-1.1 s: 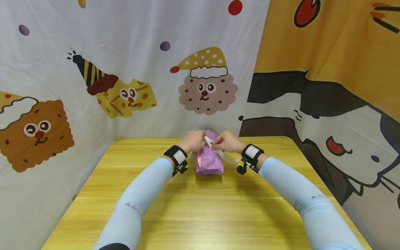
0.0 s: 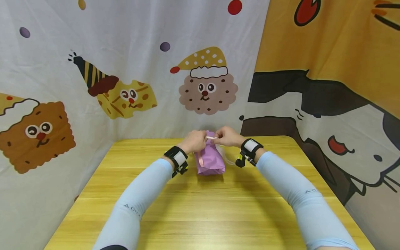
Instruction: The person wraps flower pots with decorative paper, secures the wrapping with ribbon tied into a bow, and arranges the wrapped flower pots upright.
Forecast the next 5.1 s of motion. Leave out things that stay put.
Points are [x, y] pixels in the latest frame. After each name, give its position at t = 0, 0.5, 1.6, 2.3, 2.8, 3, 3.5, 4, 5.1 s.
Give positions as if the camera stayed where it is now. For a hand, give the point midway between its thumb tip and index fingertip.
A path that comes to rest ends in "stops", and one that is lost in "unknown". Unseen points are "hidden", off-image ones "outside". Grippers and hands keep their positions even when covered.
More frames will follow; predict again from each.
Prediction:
cream printed ribbon: [211, 139] [216, 140] [218, 143] [215, 144] [211, 145] [212, 148] [215, 145] [213, 145] [207, 149]
left hand: [208, 140] [212, 143] [210, 144] [206, 145] [193, 147] [188, 154] [201, 151] [203, 151] [198, 152]
right hand: [217, 143] [224, 140] [234, 142] [222, 150] [235, 143] [241, 149] [224, 147] [222, 145] [225, 151]

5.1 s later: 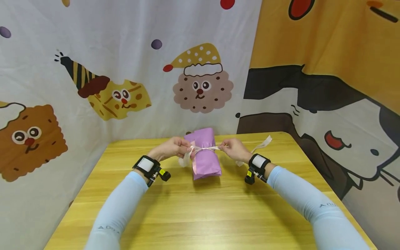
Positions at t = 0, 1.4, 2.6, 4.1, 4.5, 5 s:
left hand: [194, 152] [207, 139] [205, 142] [209, 138] stops
right hand: [222, 149] [224, 151] [237, 141] [205, 132] [207, 143] [208, 140]

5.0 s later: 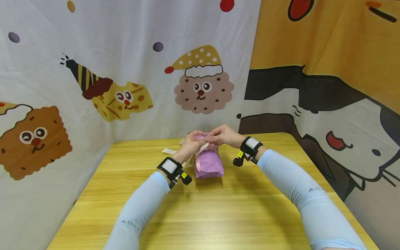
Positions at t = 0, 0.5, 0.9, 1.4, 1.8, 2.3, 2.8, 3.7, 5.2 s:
left hand: [209, 138] [208, 139] [208, 139] [201, 143] [198, 155] [232, 184] [236, 199] [211, 145] [209, 139]

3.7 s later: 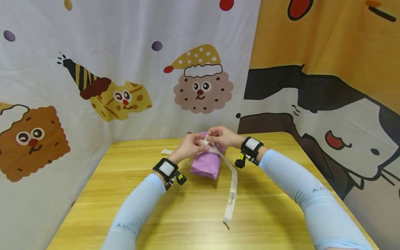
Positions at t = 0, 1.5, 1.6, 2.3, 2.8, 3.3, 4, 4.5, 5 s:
left hand: [211, 145] [208, 139] [208, 139] [205, 138] [199, 139] [190, 144] [191, 154] [192, 160] [162, 151]
right hand: [209, 140] [212, 140] [212, 140] [213, 138] [215, 136] [220, 139] [226, 147] [228, 157] [240, 151]

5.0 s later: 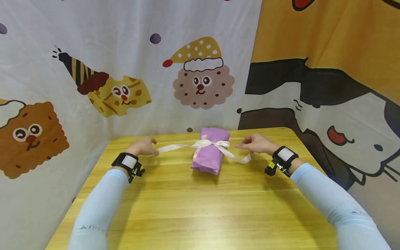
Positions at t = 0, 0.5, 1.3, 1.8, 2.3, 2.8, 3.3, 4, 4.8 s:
flower pot wrapped in purple paper: [210, 151] [210, 151] [211, 151] [210, 145] [208, 138] [209, 143] stops
cream printed ribbon: [213, 144] [214, 144] [214, 144] [213, 144] [210, 148] [211, 154] stops
left hand: [162, 147] [203, 145] [201, 147] [209, 149] [206, 142] [209, 146] [211, 148] [207, 157] [209, 146]
right hand: [240, 147] [224, 146] [227, 147] [216, 151] [215, 143] [215, 148] [221, 152] [211, 149] [215, 147]

